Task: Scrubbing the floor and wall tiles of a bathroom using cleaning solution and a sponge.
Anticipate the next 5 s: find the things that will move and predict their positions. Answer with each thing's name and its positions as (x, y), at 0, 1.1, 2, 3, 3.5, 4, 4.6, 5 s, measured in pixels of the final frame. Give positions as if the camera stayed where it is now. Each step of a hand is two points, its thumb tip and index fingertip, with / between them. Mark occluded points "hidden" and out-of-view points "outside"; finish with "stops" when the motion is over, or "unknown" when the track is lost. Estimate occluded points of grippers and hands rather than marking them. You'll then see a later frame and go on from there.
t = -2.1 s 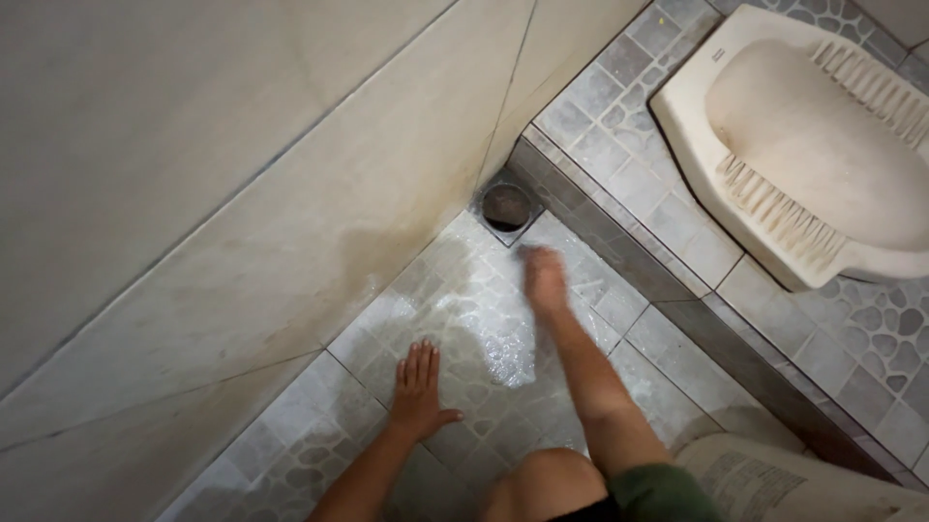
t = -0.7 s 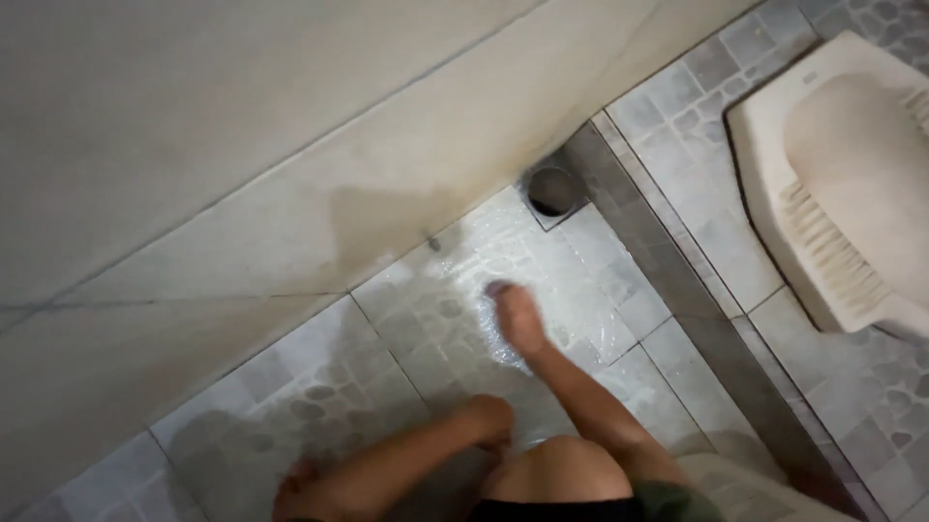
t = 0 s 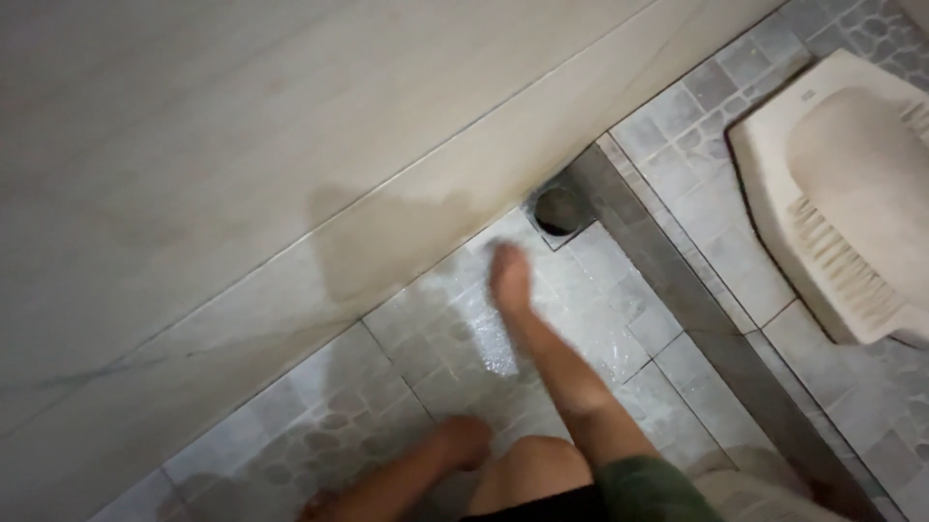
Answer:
grey steel wool scrubber: (498, 249) (574, 224) (561, 176) (612, 247) (629, 295) (600, 428) outside (620, 516)
left hand: (477, 453)/(472, 452) (469, 430)/(485, 348) (469, 418)/(481, 345) (474, 424)/(489, 348) (477, 402)/(489, 346) (523, 408)/(523, 380) outside outside
right hand: (501, 259)/(493, 247) (569, 230)/(573, 219) (561, 191)/(564, 189) (610, 257)/(609, 234) (631, 309)/(627, 288) (602, 440)/(602, 433) outside outside

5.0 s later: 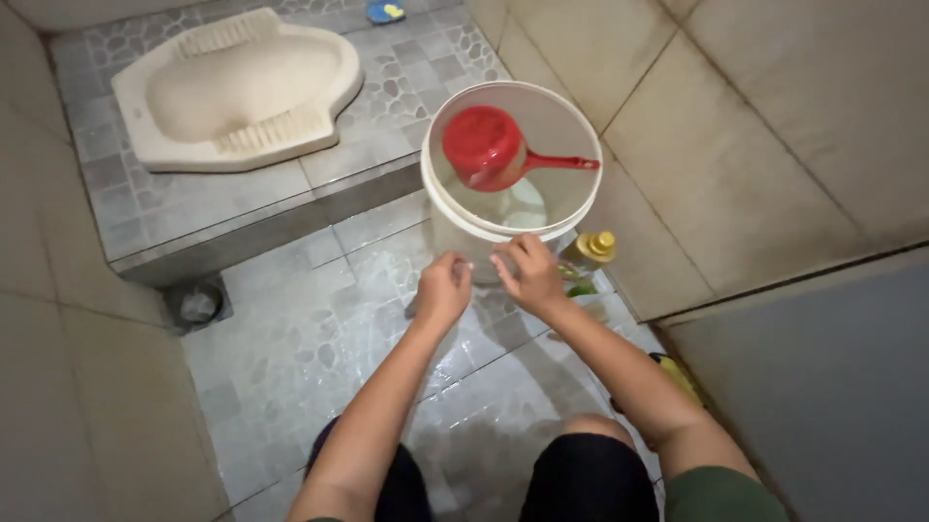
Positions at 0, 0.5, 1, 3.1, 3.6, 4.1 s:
red plastic water dipper: (486, 148) (486, 150) (485, 148) (525, 303) (490, 322) (473, 323)
yellow cloth with black trim: (674, 380) (674, 380) (674, 380) (544, 362) (509, 367) (500, 364)
left hand: (469, 268)/(463, 264) (515, 241)/(509, 242) (518, 249)/(513, 247) (517, 333)/(482, 305) (479, 352)/(446, 323) (468, 366)/(433, 333)
right hand: (492, 256)/(496, 251) (543, 178)/(545, 155) (529, 181)/(542, 176) (553, 324)/(551, 328) (494, 343)/(496, 339) (477, 356)/(483, 355)

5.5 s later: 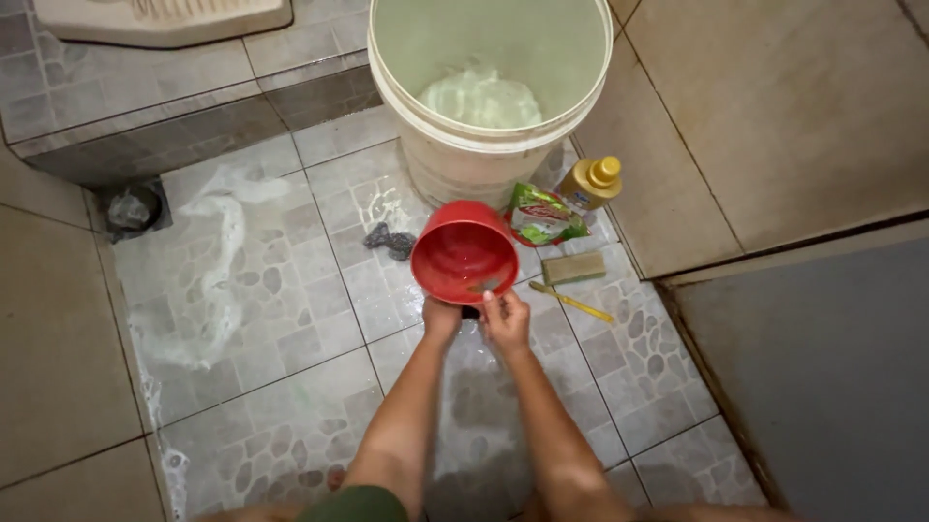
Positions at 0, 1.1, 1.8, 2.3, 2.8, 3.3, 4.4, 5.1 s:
red plastic water dipper: (464, 255) (478, 47) (405, 169) (401, 225) (438, 127) (493, 63) (401, 207) (445, 78)
yellow cloth with black trim: (467, 310) (450, 243) (444, 318) (423, 320) (420, 299) (413, 308) (410, 313) (444, 321)
left hand: (472, 292)/(459, 290) (451, 223)/(438, 214) (455, 286)/(451, 299) (426, 299)/(417, 288) (423, 290)/(416, 288) (434, 293)/(419, 305) (432, 308)/(415, 307) (440, 295)/(440, 298)
right hand: (486, 291)/(484, 304) (518, 95)/(506, 117) (451, 228)/(448, 249) (427, 273)/(436, 285) (459, 200)/(473, 204) (510, 101)/(521, 110) (426, 268)/(437, 276) (517, 139)/(492, 137)

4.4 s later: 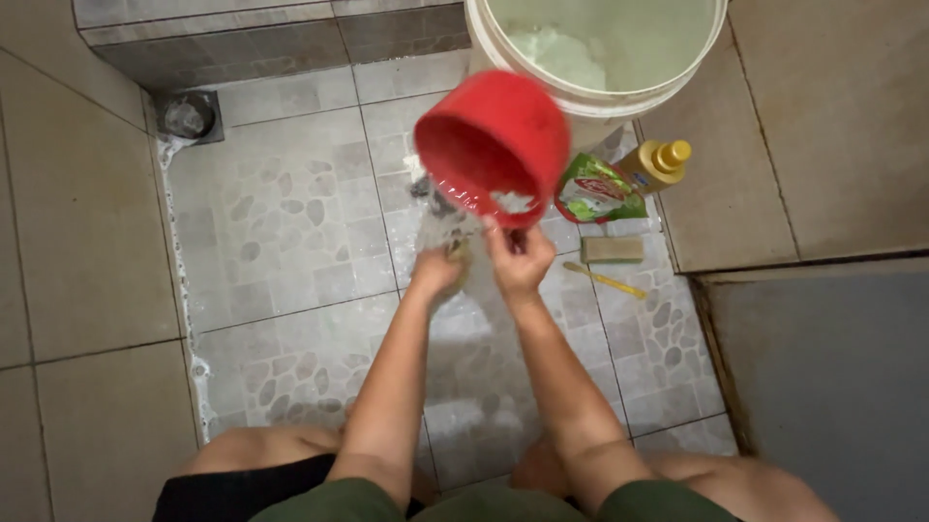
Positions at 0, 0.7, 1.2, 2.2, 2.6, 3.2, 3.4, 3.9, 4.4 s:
red plastic water dipper: (492, 148) (590, 11) (592, 22) stops
yellow cloth with black trim: (456, 262) (488, 277) (476, 275) (467, 266) (467, 266) (470, 273) stops
green Lifebuoy soap refill pouch: (597, 191) (597, 191) (597, 191) (542, 223) (518, 242) (485, 243) (490, 238) (498, 240) (525, 242)
left hand: (479, 262)/(458, 259) (489, 250)/(485, 254) (465, 286)/(446, 281) (517, 252)/(509, 253) (455, 287)/(427, 285) (457, 283)/(448, 287) stops
right hand: (492, 217)/(501, 228) (629, 95)/(598, 90) (586, 227)/(633, 222) (580, 230)/(575, 230) (547, 238)/(545, 236) (529, 235)/(521, 231) (532, 235)/(525, 231) (535, 238)/(526, 231) (558, 241)/(546, 233)

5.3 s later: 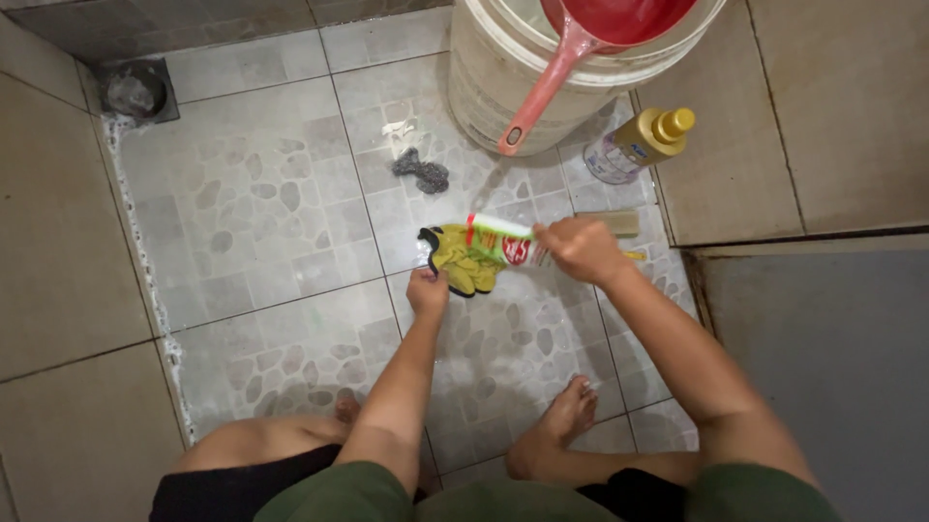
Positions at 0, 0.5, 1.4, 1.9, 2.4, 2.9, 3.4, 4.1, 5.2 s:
yellow cloth with black trim: (463, 260) (469, 262) (470, 271) (472, 293) (478, 283) (473, 252) (479, 231) (482, 230) (494, 248)
green Lifebuoy soap refill pouch: (514, 245) (558, 206) (577, 203) stops
left hand: (444, 269)/(434, 274) (443, 268)/(436, 272) (454, 269)/(442, 263) (464, 264)/(454, 261) (470, 239)/(459, 240) (476, 219)/(465, 225) (486, 218)/(474, 230) (482, 223)/(458, 213) (482, 224)/(479, 217)
right hand: (549, 236)/(535, 226) (585, 205)/(587, 196) (513, 257)/(529, 246) (471, 241)/(468, 250) (473, 236)/(475, 250) (474, 234)/(467, 248) (477, 228)/(479, 220) (483, 224)/(487, 211) (516, 220)/(492, 236)

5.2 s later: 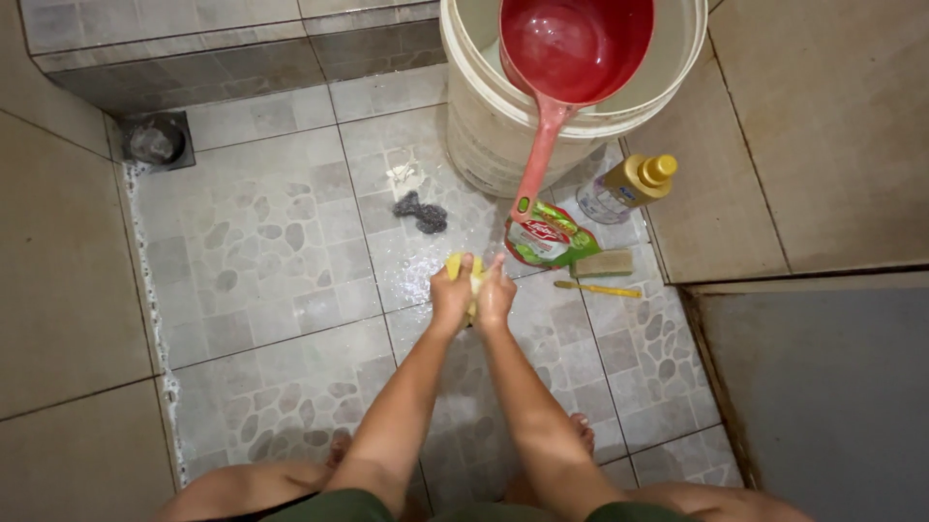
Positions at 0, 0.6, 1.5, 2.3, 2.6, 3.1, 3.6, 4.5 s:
red plastic water dipper: (576, 42) (576, 42) (576, 42) (576, 42) (576, 42) (576, 42) (576, 42) (569, 23)
green Lifebuoy soap refill pouch: (549, 236) (555, 226) (535, 249) (531, 249) (525, 257) (511, 247) (489, 243) (494, 228)
left hand: (465, 257)/(463, 250) (455, 259)/(475, 260) (454, 257)/(485, 259) (484, 253)/(466, 234) (495, 254)/(486, 235) (488, 250)/(477, 237) (470, 243)/(467, 239) (472, 239)/(472, 229)
right hand: (496, 253)/(475, 269) (581, 242)/(588, 237) (558, 234)/(553, 238) (572, 239)/(569, 236) (568, 252)/(566, 251) (563, 248)/(573, 225) (547, 162)/(560, 166) (581, 129)/(596, 103)

